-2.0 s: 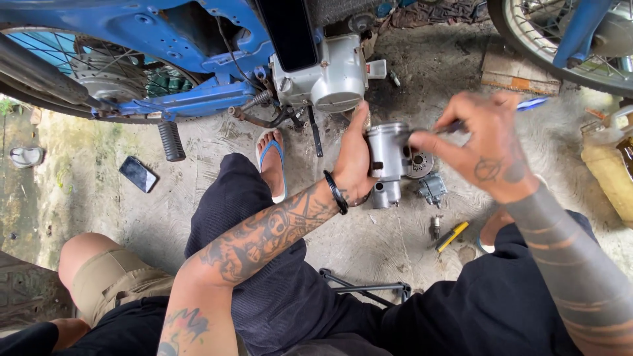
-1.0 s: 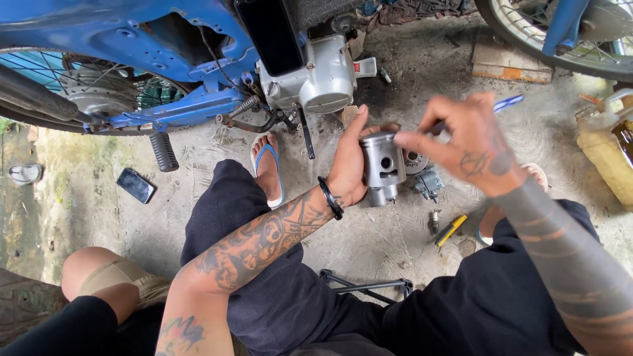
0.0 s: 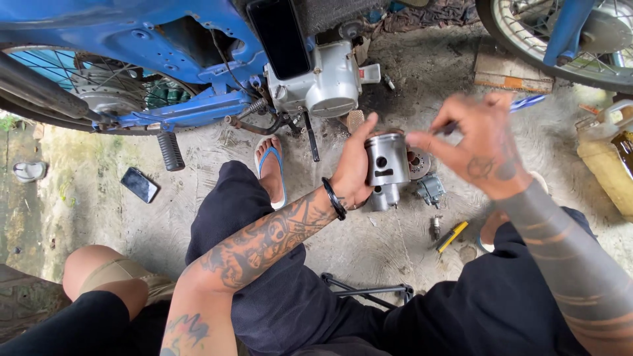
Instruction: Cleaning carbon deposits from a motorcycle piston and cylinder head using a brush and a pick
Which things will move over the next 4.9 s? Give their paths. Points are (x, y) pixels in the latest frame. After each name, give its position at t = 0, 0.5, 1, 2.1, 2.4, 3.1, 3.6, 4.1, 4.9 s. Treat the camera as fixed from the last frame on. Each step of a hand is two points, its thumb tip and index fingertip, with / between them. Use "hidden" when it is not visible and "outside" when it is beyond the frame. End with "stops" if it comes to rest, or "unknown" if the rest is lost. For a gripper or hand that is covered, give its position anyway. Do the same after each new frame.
silver motorcycle piston: (388, 159) (387, 163) (385, 161) (389, 152) (393, 149) (391, 153) (392, 162) (383, 217) (379, 252)
blue-handled toothbrush: (463, 124) (450, 140) (434, 150) (457, 121) (460, 118) (426, 149) (440, 162) (494, 209) (470, 244)
left hand: (374, 114)/(400, 138) (380, 115)/(400, 136) (379, 115)/(396, 136) (390, 112)/(390, 137) (390, 113)/(391, 125) (383, 119)/(394, 116) (389, 122)/(404, 142) (397, 178)/(396, 194) (388, 227)/(394, 237)
right hand: (407, 141)/(433, 138) (402, 155)/(422, 156) (386, 182)/(411, 171) (419, 123)/(442, 128) (423, 120)/(443, 124) (384, 162)/(405, 162) (383, 189)/(411, 179) (438, 207)/(466, 207) (418, 233)/(439, 234)

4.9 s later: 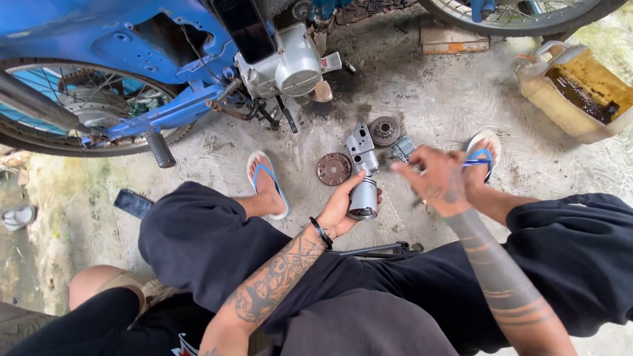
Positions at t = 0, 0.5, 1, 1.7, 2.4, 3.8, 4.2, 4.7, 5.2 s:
silver motorcycle piston: (363, 198) (330, 151) (306, 124) (316, 131) (318, 131) (338, 141) (341, 140) (317, 133) (334, 136)
blue-handled toothbrush: (435, 165) (447, 151) (413, 197) (349, 168) (349, 168) (357, 166) (364, 161) (345, 162) (354, 165)
left hand: (366, 172)/(374, 183) (309, 137)/(333, 131) (282, 118)/(310, 105) (297, 116)/(319, 109) (296, 117)/(317, 109) (333, 124)/(334, 127) (329, 123)/(332, 127) (312, 114)/(316, 116) (321, 120)/(326, 122)
right hand: (391, 167)/(409, 166) (444, 143)/(443, 152) (421, 212)/(412, 199) (364, 190)/(350, 164) (360, 181)/(346, 161) (370, 182)/(357, 160) (376, 170)/(365, 152) (365, 184)/(352, 164) (376, 185)/(361, 166)

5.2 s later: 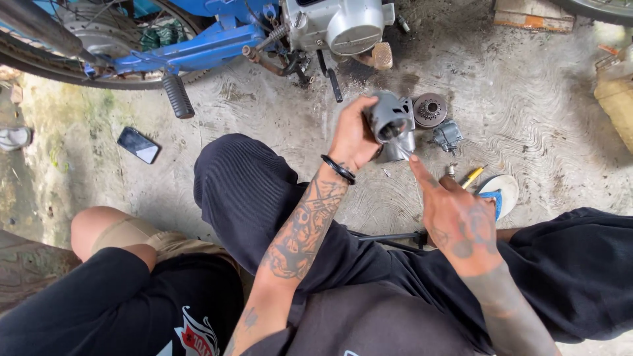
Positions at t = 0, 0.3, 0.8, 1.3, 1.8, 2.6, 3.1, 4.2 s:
silver motorcycle piston: (387, 117) (390, 121) (385, 122) (388, 116) (389, 120) (397, 123) (398, 126) (392, 120)
blue-handled toothbrush: (413, 161) (411, 167) (424, 154) (420, 157) (417, 150) (418, 156) (438, 146) (412, 158)
left hand: (377, 94)/(381, 98) (388, 97)/(386, 100) (390, 92)/(388, 99) (385, 87)/(385, 89) (378, 95)/(382, 98) (395, 92)/(399, 100) (392, 99)/(405, 105) (386, 95)/(389, 103)
right hand: (436, 191)/(422, 164) (429, 197)/(413, 169) (433, 172)/(435, 162) (433, 181)/(421, 156) (434, 177)/(416, 152) (445, 187)/(430, 165) (454, 168)/(434, 141) (406, 190)/(417, 156)

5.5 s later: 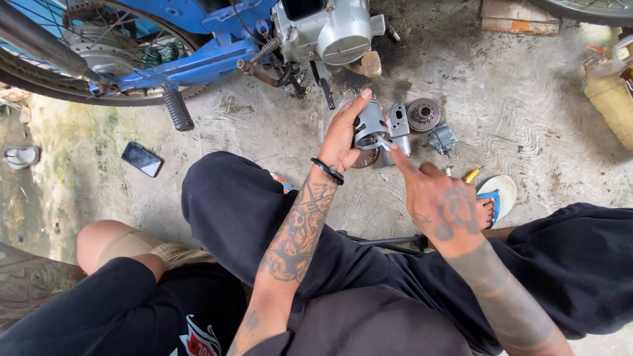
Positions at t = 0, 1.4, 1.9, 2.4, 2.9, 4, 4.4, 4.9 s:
silver motorcycle piston: (370, 126) (352, 113) (364, 114) (374, 112) (371, 123) (368, 121) (374, 121) (373, 123)
blue-handled toothbrush: (394, 151) (392, 164) (394, 164) (403, 159) (409, 149) (394, 160) (403, 153) (402, 161)
left hand: (371, 94)/(373, 103) (348, 93)/(351, 91) (364, 91)/(369, 97) (371, 96)/(375, 95) (376, 100)/(374, 103) (371, 100)/(374, 102) (368, 102)/(370, 102) (377, 101)/(375, 105)
right hand: (411, 184)/(394, 152) (408, 184)/(403, 169) (414, 192)/(394, 164) (420, 188)/(404, 163) (423, 168)/(409, 146) (407, 190)/(399, 164) (417, 183)/(405, 161) (425, 184)/(411, 165)

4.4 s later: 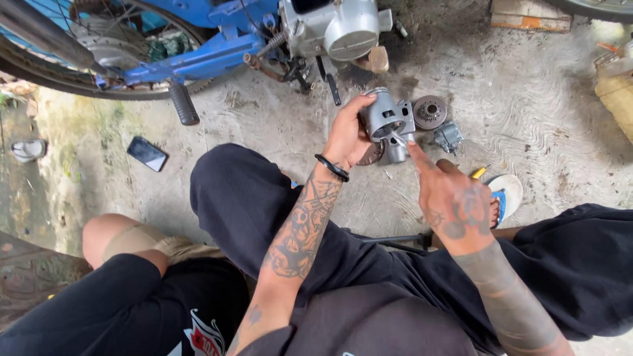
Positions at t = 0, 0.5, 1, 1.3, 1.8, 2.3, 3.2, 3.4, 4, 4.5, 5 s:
silver motorcycle piston: (382, 115) (381, 117) (381, 116) (372, 111) (354, 104) (354, 106) (335, 94) (344, 100) (352, 98) (369, 104) (376, 117)
blue-handled toothbrush: (411, 148) (410, 156) (402, 144) (401, 155) (405, 157) (391, 164) (390, 151) (383, 165) (410, 151) (392, 175) (418, 162)
left hand: (377, 95)/(378, 96) (386, 94)/(383, 98) (370, 95)/(375, 97) (354, 96)/(371, 86) (335, 102)/(361, 78) (336, 107)/(357, 71) (313, 90)/(344, 65) (320, 97)/(344, 71) (328, 99)/(348, 69) (344, 88)/(374, 61) (338, 90)/(361, 76)
right hand: (425, 179)/(413, 156) (433, 180)/(419, 160) (415, 186)/(402, 157) (415, 165)/(404, 141) (413, 166)/(398, 150) (401, 169)/(383, 147) (401, 174)/(389, 148) (389, 188)/(382, 155) (413, 179)/(408, 148) (408, 197)/(395, 171) (423, 184)/(420, 155)

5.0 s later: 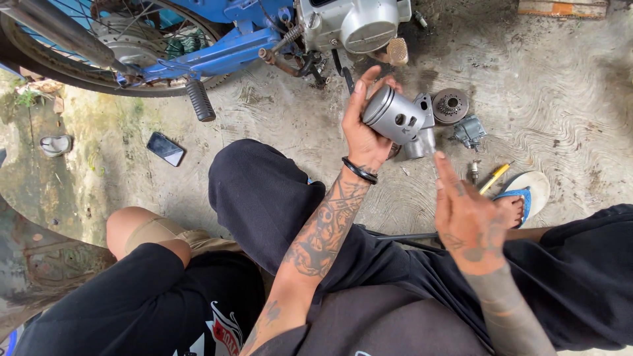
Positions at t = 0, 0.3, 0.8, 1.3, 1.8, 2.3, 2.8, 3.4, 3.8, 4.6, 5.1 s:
silver motorcycle piston: (394, 115) (370, 116) (384, 109) (372, 108) (392, 115) (369, 109) (404, 101) (381, 107) (376, 116) (389, 110) (378, 109)
blue-handled toothbrush: (438, 161) (408, 178) (431, 159) (415, 173) (419, 166) (409, 171) (422, 157) (402, 168) (418, 166) (425, 160) (429, 161)
left hand: (355, 87)/(379, 72) (327, 82)/(375, 73) (340, 75)/(379, 78) (329, 78)/(367, 73) (345, 81)/(384, 81) (325, 85)/(365, 86) (370, 74)/(403, 68) (363, 89)/(397, 78) (358, 99)/(387, 90) (373, 89)/(400, 81) (354, 93)/(382, 79)
right hand: (443, 183)/(440, 153) (419, 200)/(409, 174) (443, 186)/(433, 158) (437, 198)/(418, 173) (421, 180)/(412, 149) (426, 185)/(412, 158) (422, 167)/(425, 138) (408, 180)/(397, 154) (431, 187)/(421, 165) (437, 177)/(429, 152) (440, 185)/(431, 160)

